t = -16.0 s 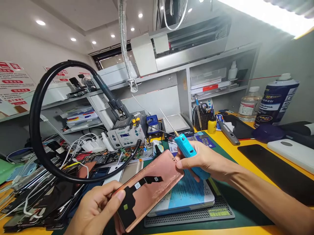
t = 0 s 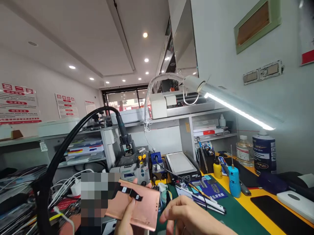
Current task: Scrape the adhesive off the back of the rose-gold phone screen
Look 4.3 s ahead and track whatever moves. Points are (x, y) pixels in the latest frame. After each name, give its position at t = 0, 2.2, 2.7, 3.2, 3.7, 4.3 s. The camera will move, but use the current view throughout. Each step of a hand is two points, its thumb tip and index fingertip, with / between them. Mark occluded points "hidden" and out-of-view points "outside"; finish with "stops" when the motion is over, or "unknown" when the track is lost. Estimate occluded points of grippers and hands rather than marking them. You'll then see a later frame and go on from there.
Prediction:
rose-gold phone screen: hidden (142, 208) (144, 208) (144, 210) (146, 212) (147, 214)
right hand: (168, 218)/(164, 226) (161, 233)/outside (156, 226)/outside outside outside outside

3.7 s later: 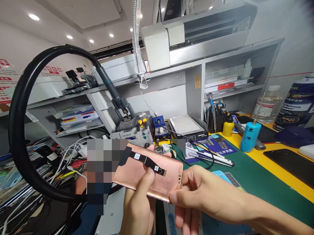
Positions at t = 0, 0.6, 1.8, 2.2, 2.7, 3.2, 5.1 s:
rose-gold phone screen: (147, 173) (148, 175) (134, 170) (131, 170) (131, 170) (130, 169) hidden
left hand: (149, 165)/(143, 150) (155, 170)/(146, 152) (145, 162)/(136, 148) (142, 160)/(134, 147) (146, 163)/(139, 148) (141, 160)/(135, 148) unknown
right hand: (170, 203)/(183, 229) (169, 206)/(184, 226) (169, 188)/(178, 210) (166, 182)/(179, 205) (160, 185)/(175, 203) (168, 175)/(182, 203) unknown

